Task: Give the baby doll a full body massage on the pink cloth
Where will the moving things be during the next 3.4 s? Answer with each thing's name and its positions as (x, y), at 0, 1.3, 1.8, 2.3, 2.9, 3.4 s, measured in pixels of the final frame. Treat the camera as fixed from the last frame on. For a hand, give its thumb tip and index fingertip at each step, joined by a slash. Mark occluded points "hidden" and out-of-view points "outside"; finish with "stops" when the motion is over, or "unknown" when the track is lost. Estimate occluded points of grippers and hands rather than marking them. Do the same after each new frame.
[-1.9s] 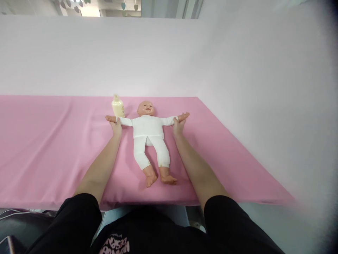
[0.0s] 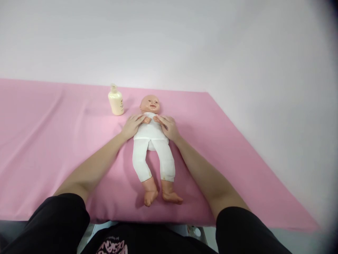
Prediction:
left hand: (141, 123)/(145, 116) (140, 122)/(143, 114) (112, 114)/(106, 109) (138, 121)/(141, 114) (119, 112)/(111, 105) (125, 112)/(120, 104)
right hand: (162, 123)/(157, 115) (161, 125)/(157, 115) (186, 117)/(194, 114) (164, 125)/(159, 116) (179, 117)/(192, 108) (174, 118)/(183, 106)

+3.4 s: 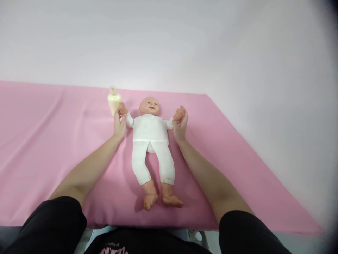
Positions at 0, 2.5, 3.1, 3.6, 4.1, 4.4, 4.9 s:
right hand: (173, 120)/(182, 108) (174, 121)/(182, 109) (165, 125)/(165, 113) (180, 121)/(189, 111) (164, 128)/(157, 118) (167, 123)/(170, 111) (177, 119)/(184, 109)

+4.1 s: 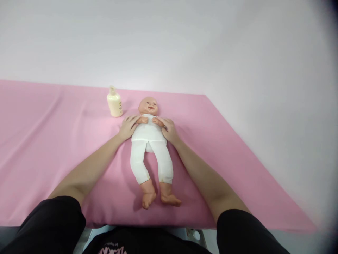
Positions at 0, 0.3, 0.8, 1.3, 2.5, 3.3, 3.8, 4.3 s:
left hand: (137, 122)/(139, 115) (131, 117)/(130, 110) (118, 112)/(119, 110) (137, 121)/(137, 113) (130, 116)/(129, 110) (133, 119)/(134, 112) (122, 113)/(121, 110) (126, 114)/(124, 109)
right hand: (163, 127)/(156, 118) (165, 123)/(169, 111) (176, 119)/(183, 109) (163, 125)/(161, 114) (166, 122)/(170, 110) (163, 125)/(162, 114) (169, 120)/(176, 109) (170, 120)/(175, 109)

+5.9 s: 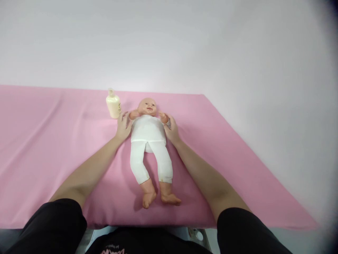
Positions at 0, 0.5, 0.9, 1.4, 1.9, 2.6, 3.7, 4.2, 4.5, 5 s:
left hand: (132, 120)/(131, 113) (117, 114)/(116, 112) (136, 123)/(138, 117) (114, 116)/(115, 114) (137, 124)/(137, 116) (117, 114)/(117, 113) (121, 115)/(120, 112) (127, 116)/(125, 112) (111, 116)/(113, 115) (139, 125)/(138, 118)

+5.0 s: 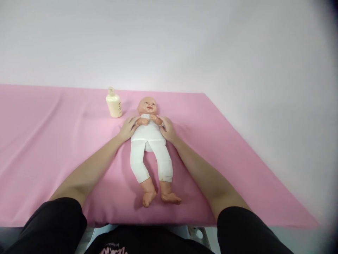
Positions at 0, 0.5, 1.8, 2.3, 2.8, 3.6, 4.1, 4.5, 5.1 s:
left hand: (139, 124)/(138, 117) (113, 116)/(113, 114) (124, 114)/(121, 110) (124, 115)/(120, 110) (125, 115)/(123, 110) (116, 114)/(110, 109) (136, 122)/(136, 114) (113, 114)/(109, 110) (132, 119)/(130, 110)
right hand: (159, 125)/(158, 116) (181, 119)/(184, 112) (170, 119)/(175, 110) (170, 119)/(176, 109) (169, 119)/(174, 110) (179, 117)/(184, 109) (162, 124)/(163, 114) (179, 119)/(186, 112) (164, 122)/(167, 112)

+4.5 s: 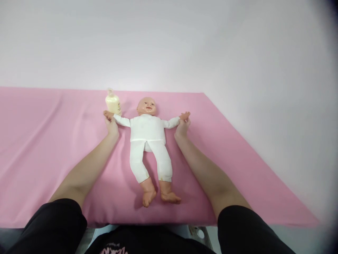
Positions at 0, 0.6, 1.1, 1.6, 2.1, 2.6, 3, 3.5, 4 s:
left hand: (113, 115)/(108, 111) (131, 119)/(129, 111) (115, 115)/(110, 110) (131, 119)/(128, 110) unknown
right hand: (179, 119)/(186, 112) (164, 123)/(166, 112) (177, 118)/(183, 111) (164, 122)/(166, 112) (175, 119)/(183, 110) (164, 121)/(167, 111) (179, 120)/(184, 113) (160, 123)/(159, 114) unknown

